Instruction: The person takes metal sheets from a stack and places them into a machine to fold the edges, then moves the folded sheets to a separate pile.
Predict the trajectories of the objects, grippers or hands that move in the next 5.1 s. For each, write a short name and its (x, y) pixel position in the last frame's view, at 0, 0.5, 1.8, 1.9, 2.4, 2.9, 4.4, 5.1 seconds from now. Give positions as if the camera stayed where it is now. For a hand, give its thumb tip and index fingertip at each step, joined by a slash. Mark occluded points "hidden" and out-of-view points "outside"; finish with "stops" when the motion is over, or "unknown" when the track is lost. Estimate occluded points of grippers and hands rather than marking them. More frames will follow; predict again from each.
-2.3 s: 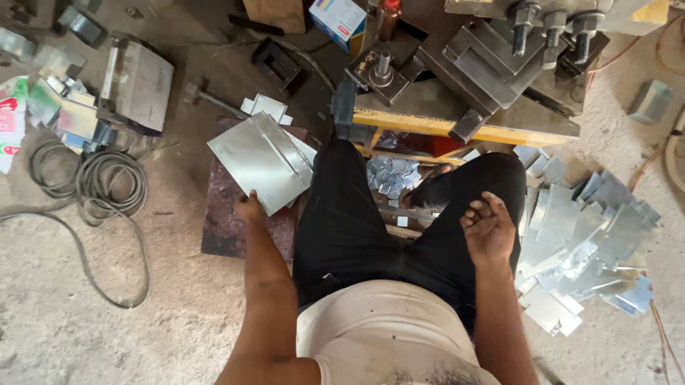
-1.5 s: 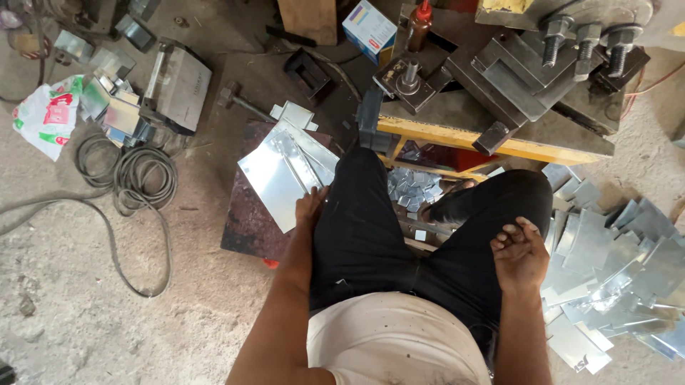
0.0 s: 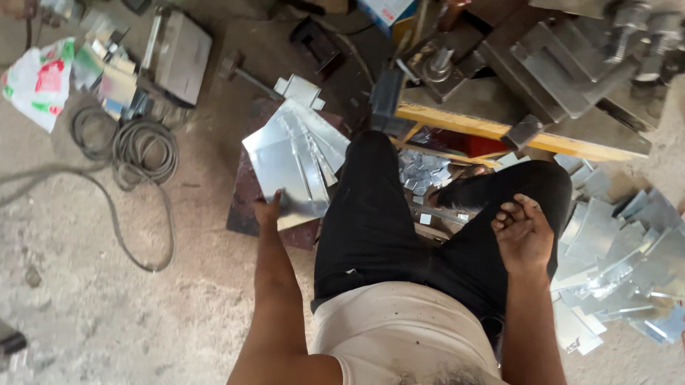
galvanized metal sheet: (281, 176) (291, 143) (543, 143) (538, 147) (532, 178) (569, 154) (541, 188) (554, 141)
left hand: (282, 180)/(262, 184) (261, 163)/(255, 164) (470, 144)/(474, 124) (469, 134)/(470, 108) (485, 197)/(485, 180) (535, 151)/(501, 129) (468, 223)/(471, 193) (488, 154)/(488, 140)
right hand: (531, 204)/(520, 200) (506, 220)/(494, 210) (568, 182)/(579, 161) (562, 190)/(573, 167) (681, 262)/(636, 219) (621, 196)/(637, 177) (564, 235)/(553, 207) (599, 159)/(599, 143)

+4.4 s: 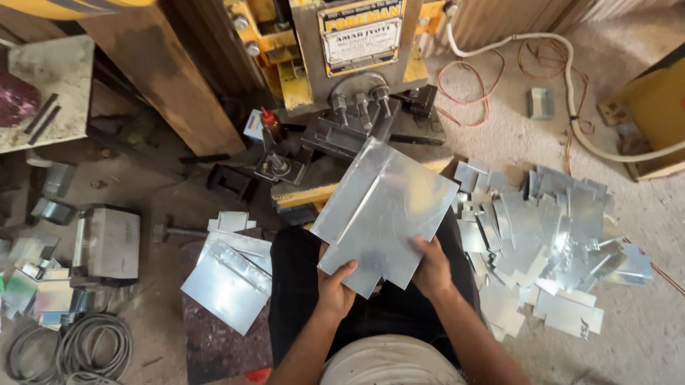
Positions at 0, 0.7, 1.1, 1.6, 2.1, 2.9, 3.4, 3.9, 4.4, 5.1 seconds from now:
galvanized metal sheet: (385, 214) (375, 181) (378, 185) (379, 186) (371, 182) (377, 187) (388, 209) (404, 205) (390, 172) (478, 179)
left hand: (352, 266)/(346, 243) (342, 210)/(343, 201) (345, 216)/(348, 203) (346, 216)/(344, 202) (340, 212)/(340, 202) (315, 218)/(335, 205) (357, 232)/(338, 213) (368, 218)/(362, 209) (358, 181)/(347, 179) (243, 266)/(240, 269)
right hand: (419, 236)/(409, 221) (401, 178)/(400, 169) (405, 185)/(406, 173) (405, 186)/(406, 173) (399, 180)/(401, 170) (410, 185)/(410, 169) (465, 197)/(425, 195) (452, 228)/(450, 217) (440, 180)/(439, 171) (526, 219)/(526, 210)

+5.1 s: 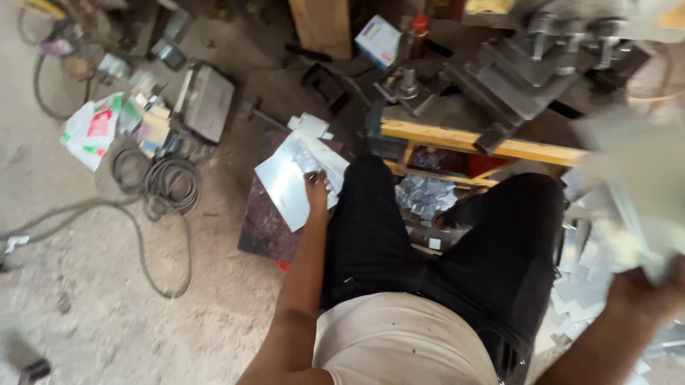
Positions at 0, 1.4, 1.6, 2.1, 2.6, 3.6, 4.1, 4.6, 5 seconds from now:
metal sheet with JSW logo: (291, 184) (297, 176) (257, 186) (335, 150) (498, 166) (507, 147) (536, 165) (542, 140) (544, 140)
left hand: (324, 161)/(318, 163) (320, 185)/(305, 163) (251, 185)/(231, 178) (288, 180)/(264, 165) (435, 123)/(442, 104) (425, 94)/(437, 92) (490, 178)/(487, 172) (494, 124)/(486, 115) (494, 120)/(487, 115)
right hand: (674, 260)/(680, 250) (643, 260)/(635, 247) (596, 240)/(588, 236) (513, 230)/(505, 218) (497, 227)/(489, 214) (520, 195)/(513, 182) (609, 234)/(583, 205) (577, 189)/(582, 177) (582, 182)/(587, 170)

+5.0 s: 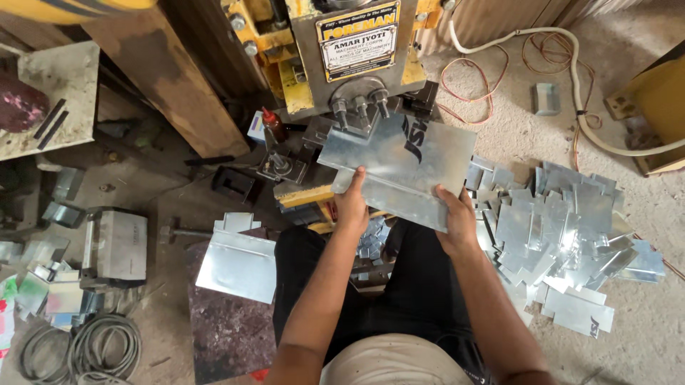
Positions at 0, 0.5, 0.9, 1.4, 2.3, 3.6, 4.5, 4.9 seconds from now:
metal sheet with JSW logo: (398, 171) (394, 205) (380, 229) (373, 181) (372, 214) (402, 208) (395, 170) (391, 172)
left hand: (360, 170)/(357, 167) (317, 207)/(332, 196) (316, 263)/(320, 247) (339, 227)/(335, 216) (323, 210)/(337, 204) (369, 227)/(372, 216) (361, 177)/(361, 174) (356, 177)/(353, 172)
right hand: (441, 189)/(442, 178) (457, 192)/(441, 190) (496, 236)/(449, 221) (397, 215)/(392, 213) (421, 225)/(413, 212) (451, 231)/(449, 219) (445, 176)/(444, 164) (443, 179)/(442, 168)

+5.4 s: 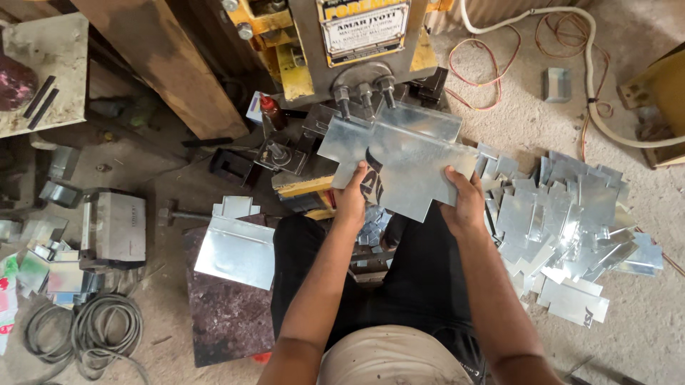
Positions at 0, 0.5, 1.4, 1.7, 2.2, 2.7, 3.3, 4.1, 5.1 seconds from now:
metal sheet with JSW logo: (398, 160) (480, 165) (518, 208) stops
galvanized metal sheet: (236, 252) (236, 252) (238, 251) (208, 257) (247, 219) (361, 197) (365, 163) (383, 206) (400, 159)
left hand: (361, 165)/(360, 161) (280, 209)/(288, 204) (269, 254)/(258, 246) (205, 272)/(200, 268) (180, 271)/(176, 266) (333, 258)/(327, 256) (331, 250)/(346, 247) (336, 214)/(343, 201) (351, 165)/(356, 163)
right hand: (449, 170)/(449, 158) (513, 196)/(509, 179) (530, 217)/(521, 211) (482, 211)/(475, 208) (392, 249)/(372, 236) (385, 247)/(391, 221) (399, 176)/(405, 157) (457, 181)/(423, 178) (443, 180)/(444, 166)

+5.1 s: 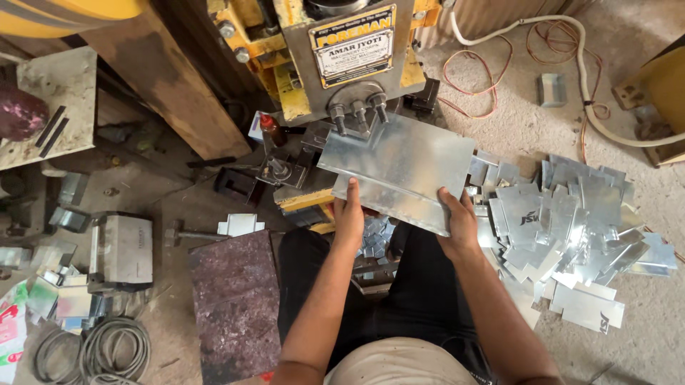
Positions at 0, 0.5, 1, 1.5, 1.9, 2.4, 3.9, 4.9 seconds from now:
galvanized metal sheet: (398, 173) (392, 202) (389, 227) (369, 181) (372, 178) (397, 210) (393, 171) (571, 190)
left hand: (351, 181)/(357, 180) (331, 224)/(341, 214) (363, 285)/(364, 263) (333, 209)/(335, 197) (329, 207)/(332, 194) (349, 209)/(345, 195) (363, 180)/(354, 175) (284, 192)/(276, 188)
right hand: (443, 191)/(443, 177) (462, 188)/(453, 184) (415, 247)/(434, 215) (400, 178)/(417, 154) (402, 183)/(417, 160) (469, 168)/(428, 165) (445, 177)/(443, 169) (534, 205)/(521, 192)

